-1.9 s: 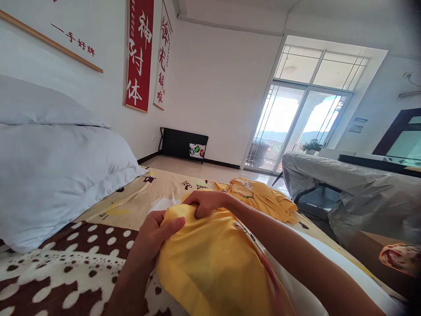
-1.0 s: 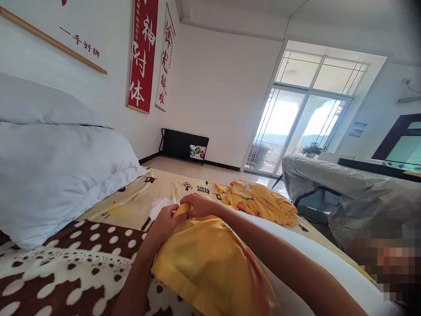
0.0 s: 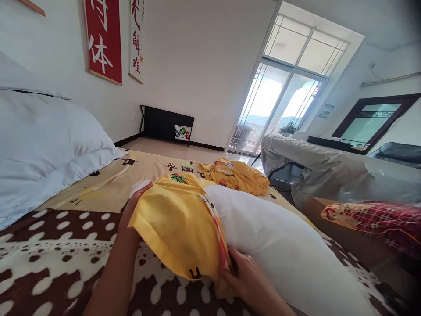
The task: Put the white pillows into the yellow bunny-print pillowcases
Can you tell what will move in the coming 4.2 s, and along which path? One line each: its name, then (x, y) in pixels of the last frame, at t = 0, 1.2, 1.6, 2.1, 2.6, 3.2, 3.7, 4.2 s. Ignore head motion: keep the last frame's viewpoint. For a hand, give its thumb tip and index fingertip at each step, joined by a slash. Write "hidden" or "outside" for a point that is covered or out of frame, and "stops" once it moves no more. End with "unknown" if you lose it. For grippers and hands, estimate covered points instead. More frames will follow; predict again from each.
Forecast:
yellow bunny-print pillowcase: (181, 224) (178, 225) (165, 230) (166, 223) (175, 218) (186, 214) (193, 216) (194, 223)
white pillow: (263, 241) (260, 245) (254, 230) (251, 228) (257, 237) (259, 237) (263, 237) (263, 237)
left hand: (159, 183)/(166, 187) (141, 194)/(149, 194) (142, 193)/(150, 195) (138, 196)/(146, 196) (143, 188)/(154, 191) (139, 185)/(145, 184) (174, 210)/(164, 222) (163, 190)/(154, 202)
right hand: (223, 272)/(220, 267) (199, 203)/(206, 204) (198, 245)/(186, 234) (195, 244)/(193, 240) (201, 209)/(201, 211) (201, 193)/(207, 192) (203, 190)/(206, 194) (204, 196)/(203, 196)

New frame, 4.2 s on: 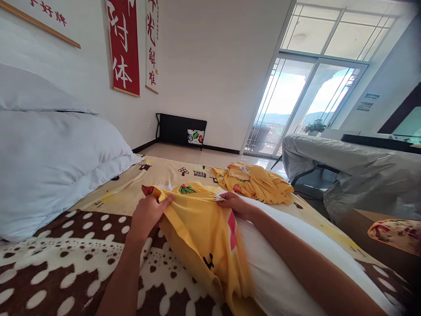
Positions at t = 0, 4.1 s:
yellow bunny-print pillowcase: (204, 233) (187, 196)
white pillow: (286, 259) (290, 236)
right hand: (215, 204)/(214, 204) (236, 181)/(231, 158)

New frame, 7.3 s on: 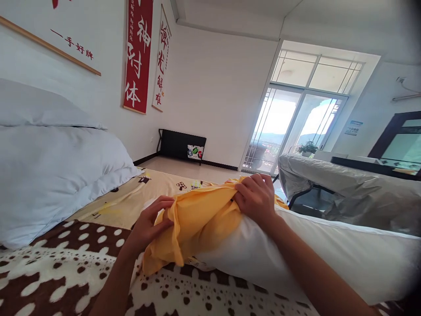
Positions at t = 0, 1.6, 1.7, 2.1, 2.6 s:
yellow bunny-print pillowcase: (201, 218) (185, 224) (187, 224) (195, 223) (208, 205)
white pillow: (289, 255) (275, 254) (275, 254) (279, 252) (277, 246)
left hand: (171, 219)/(176, 206) (156, 206)/(157, 206) (156, 206)/(157, 206) (167, 214)/(167, 217) (162, 198)/(162, 200)
right hand: (239, 187)/(237, 193) (191, 188)/(188, 197) (193, 185)/(190, 194) (194, 182)/(190, 188) (175, 209)/(178, 211)

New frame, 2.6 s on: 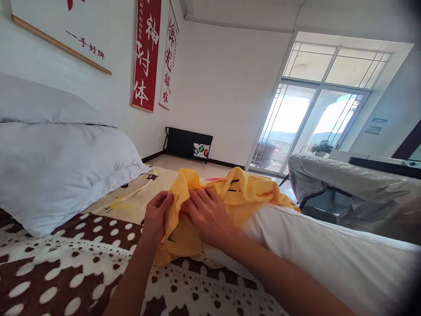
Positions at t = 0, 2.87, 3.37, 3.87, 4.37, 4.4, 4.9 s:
yellow bunny-print pillowcase: (220, 204) (215, 218) (225, 214) (223, 215) (217, 218) stops
white pillow: (296, 250) (308, 259) (309, 264) (306, 265) stops
right hand: (187, 207)/(189, 208) (182, 209)/(187, 200) (176, 205)/(174, 209) (165, 207)/(170, 212) (167, 223)/(160, 229) (167, 224)/(158, 231) (168, 217)/(163, 216)

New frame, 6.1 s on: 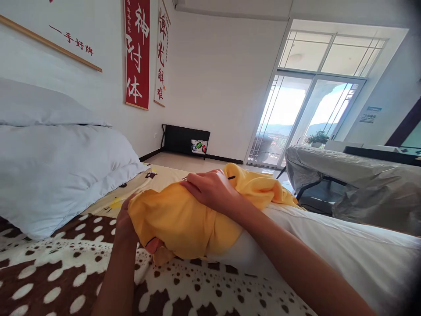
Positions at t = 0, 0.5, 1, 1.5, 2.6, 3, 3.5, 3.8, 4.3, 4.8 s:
yellow bunny-print pillowcase: (201, 219) (217, 211) (207, 222) (206, 219) (214, 216) (213, 217) (216, 210) (206, 219) (208, 215) (208, 214)
left hand: (140, 201)/(146, 206) (144, 194)/(143, 196) (171, 211)/(164, 193) (150, 197)/(152, 203) (147, 203)/(135, 200) (154, 203)/(149, 199) (150, 198)/(147, 194) (169, 204)/(164, 197) (157, 192)/(160, 196) (175, 222)/(170, 220)
right hand: (181, 183)/(194, 191) (155, 201)/(158, 190) (179, 189)/(175, 192) (177, 187)/(165, 186) (160, 210)/(163, 204) (177, 194)/(170, 199) (159, 198)/(156, 194) (184, 179)/(176, 180) (199, 177)/(183, 170) (195, 175)/(183, 169)

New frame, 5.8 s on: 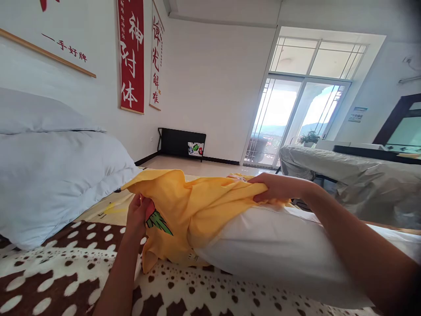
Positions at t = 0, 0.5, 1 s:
yellow bunny-print pillowcase: (191, 206) (174, 196) (178, 191)
white pillow: (289, 253) (281, 248) (267, 246)
left hand: (152, 195)/(149, 190) (130, 193)/(124, 198) (121, 192)/(119, 197)
right hand: (255, 198)/(252, 195) (270, 183)/(274, 184) (271, 150)/(275, 155)

